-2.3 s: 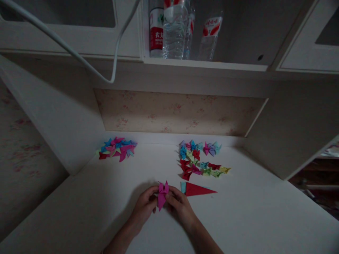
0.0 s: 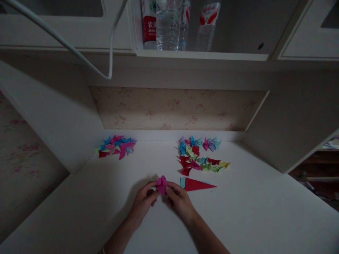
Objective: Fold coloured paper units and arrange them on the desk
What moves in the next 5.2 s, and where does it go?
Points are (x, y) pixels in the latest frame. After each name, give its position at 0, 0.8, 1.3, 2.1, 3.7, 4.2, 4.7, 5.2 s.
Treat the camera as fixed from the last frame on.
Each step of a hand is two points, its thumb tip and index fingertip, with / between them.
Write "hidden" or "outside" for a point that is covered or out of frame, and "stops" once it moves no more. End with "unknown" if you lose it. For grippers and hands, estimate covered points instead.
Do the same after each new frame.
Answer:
magenta folded paper unit: (162, 186) (165, 188) (161, 192) (161, 192) (210, 145) (206, 150) (203, 154) (202, 151)
left hand: (160, 189)/(161, 182) (161, 192)/(159, 189) (160, 187)/(161, 187) (158, 188)/(159, 189) (210, 141)/(209, 143) (206, 146)/(204, 143) (205, 148)/(204, 147) (182, 158)/(183, 160)
right hand: (167, 187)/(162, 184) (170, 184)/(167, 187) (165, 189)/(163, 191) (164, 190)/(161, 192) unknown

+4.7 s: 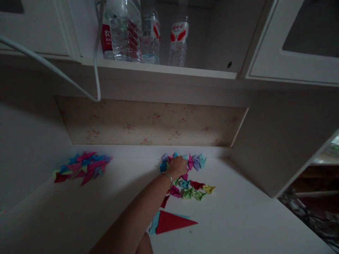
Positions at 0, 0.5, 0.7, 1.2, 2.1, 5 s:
left hand: (186, 168)/(186, 167) (152, 187)/(154, 189) (122, 214)/(124, 215) (116, 238)/(119, 241) (117, 238)/(121, 238) unknown
right hand: (120, 234)/(119, 230) (119, 231)/(118, 239) (122, 229)/(121, 236) (131, 223)/(132, 223) (129, 231)/(131, 227) unknown

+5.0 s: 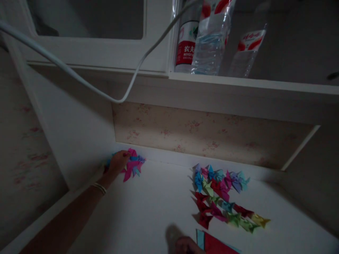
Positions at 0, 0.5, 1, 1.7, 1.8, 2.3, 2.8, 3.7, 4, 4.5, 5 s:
magenta folded paper unit: hidden (159, 239) (164, 243) (173, 249) (175, 250) outside (173, 251) (173, 252) (173, 250) (172, 251) (172, 253)

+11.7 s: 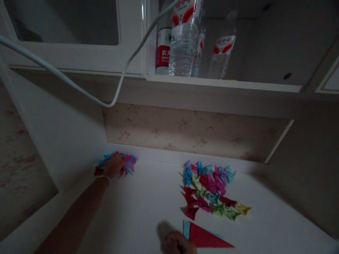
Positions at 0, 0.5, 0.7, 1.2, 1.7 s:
magenta pointed paper unit: hidden (126, 156) (125, 156) (122, 157) (120, 168)

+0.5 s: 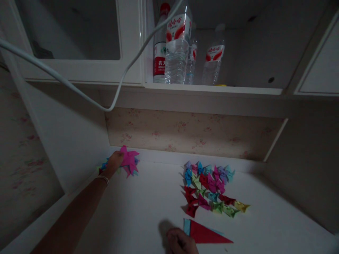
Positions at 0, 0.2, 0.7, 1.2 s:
magenta pointed paper unit: (128, 158) (127, 158) (124, 159) (123, 168)
left hand: (124, 153)/(123, 155) (121, 154)/(120, 154) (124, 156)/(122, 159) (117, 162)/(117, 166)

